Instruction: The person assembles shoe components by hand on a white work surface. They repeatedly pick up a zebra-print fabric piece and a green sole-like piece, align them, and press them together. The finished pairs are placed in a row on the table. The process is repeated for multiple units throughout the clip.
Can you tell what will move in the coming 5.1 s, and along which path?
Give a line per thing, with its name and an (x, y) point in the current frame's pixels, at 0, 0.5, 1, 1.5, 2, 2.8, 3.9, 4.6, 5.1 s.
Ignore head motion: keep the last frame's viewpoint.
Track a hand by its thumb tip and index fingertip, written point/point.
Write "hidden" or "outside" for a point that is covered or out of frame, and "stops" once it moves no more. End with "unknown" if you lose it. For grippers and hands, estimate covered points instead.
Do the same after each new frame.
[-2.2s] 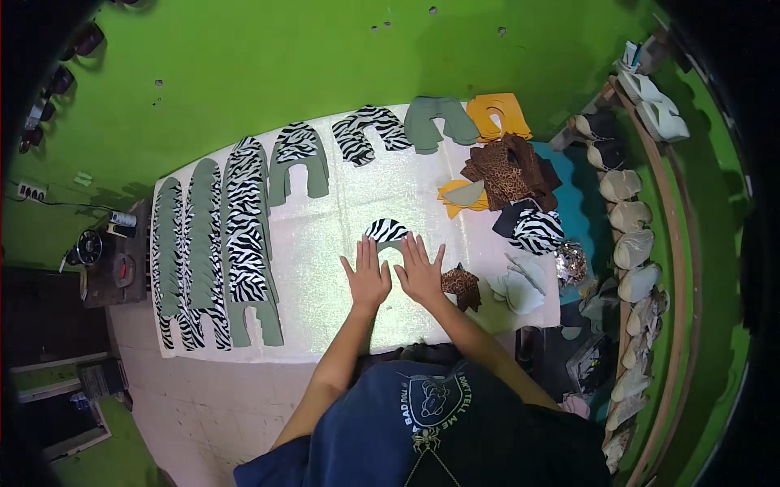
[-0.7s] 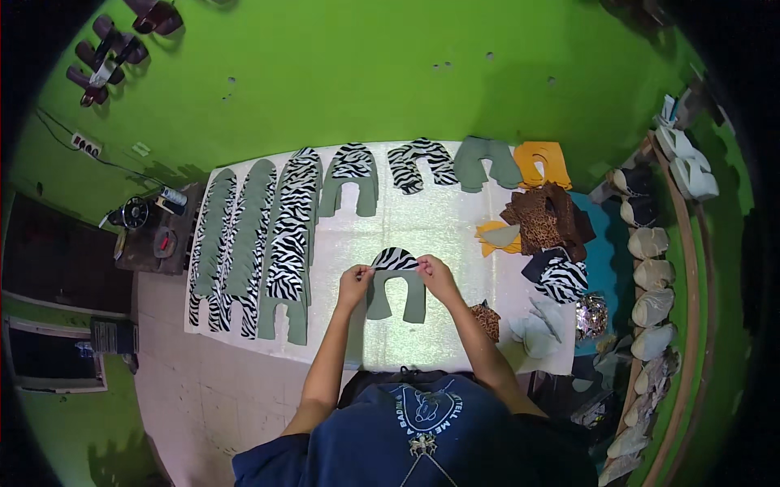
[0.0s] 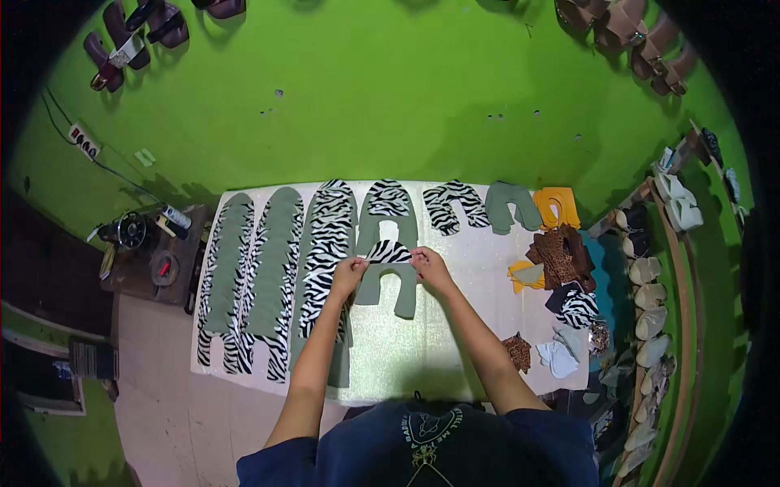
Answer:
green shoe upper with zebra toe cap: (389, 267) (389, 235) (389, 231) stops
left hand: (367, 264)/(366, 263) (370, 233)/(369, 236) (370, 228)/(369, 232) (370, 228)/(364, 236) (370, 229)/(364, 232) (370, 235)/(361, 234) (388, 243)/(381, 224) (388, 242)/(382, 221) (404, 240)/(405, 225)
right hand: (411, 261)/(410, 255) (408, 229)/(409, 225) (407, 226)/(409, 223) (406, 227)/(408, 225) (410, 225)/(411, 223) (410, 226)/(407, 222) (403, 243)/(406, 227) (394, 256)/(405, 238) (414, 268)/(423, 253)

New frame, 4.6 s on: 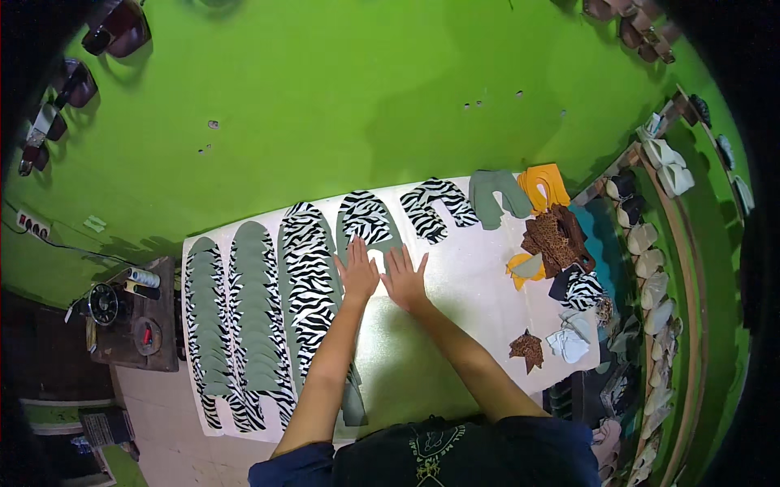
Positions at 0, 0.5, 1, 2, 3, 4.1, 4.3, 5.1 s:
green U-shaped fabric piece: (496, 187) (496, 187) (496, 187) (496, 187) (495, 195) (486, 210) (492, 220) (490, 321)
left hand: (372, 259)/(361, 237) (389, 254)/(386, 236) (464, 247)/(458, 226) (470, 227)/(467, 216) (478, 223)/(480, 209) (475, 228)/(471, 213) (483, 228)/(488, 221) (470, 317)/(470, 305)
right hand: (382, 274)/(390, 251) (406, 284)/(412, 264) (481, 262)/(487, 245) (487, 244)/(487, 233) (482, 240)/(482, 228) (497, 240)/(491, 225) (504, 235)/(499, 218) (509, 313)/(510, 305)

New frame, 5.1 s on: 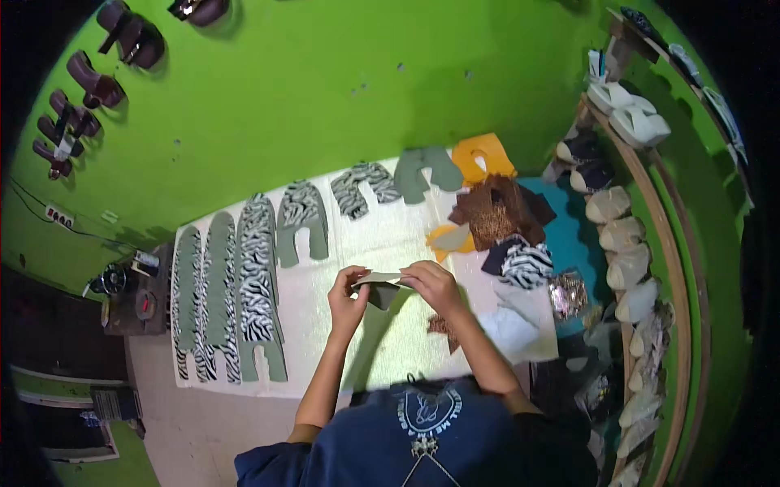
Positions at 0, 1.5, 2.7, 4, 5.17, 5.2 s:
green U-shaped fabric piece: (381, 286) (393, 318) (393, 326) (395, 327) (378, 334) (378, 334)
left hand: (366, 282)/(362, 269) (388, 363)/(384, 342) (386, 347)/(383, 328) (388, 336)/(387, 328) (428, 332)/(431, 320) (432, 331)/(436, 319)
right hand: (405, 280)/(405, 271) (410, 363)/(408, 343) (405, 342)/(402, 329) (404, 340)/(404, 327) (437, 335)/(438, 324) (443, 334)/(444, 323)

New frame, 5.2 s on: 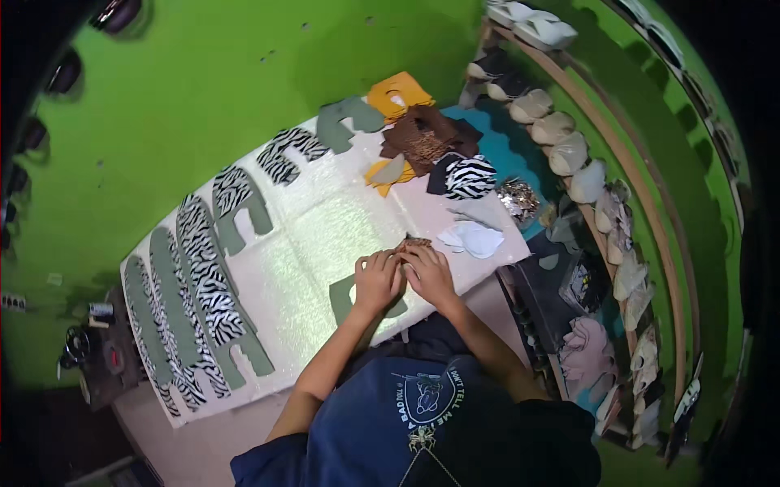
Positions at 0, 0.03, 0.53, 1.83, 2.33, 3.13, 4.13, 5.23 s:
zebra-print toe cap piece: (470, 177) (470, 177) (470, 177) (481, 174) (480, 181) (474, 193) (356, 268) (352, 268)
left hand: (398, 267)/(397, 253) (402, 264)/(402, 251) (451, 217)/(452, 208) (471, 186)/(475, 160) (472, 187)/(473, 162) (461, 204)/(461, 177) (350, 285)/(336, 269) (332, 278)/(329, 274)
right hand: (408, 267)/(405, 256) (413, 265)/(411, 253) (481, 219)/(481, 211) (480, 179)/(483, 170) (474, 198)/(476, 187) (480, 209)/(482, 199) (385, 265)/(381, 255) (379, 263)/(376, 258)

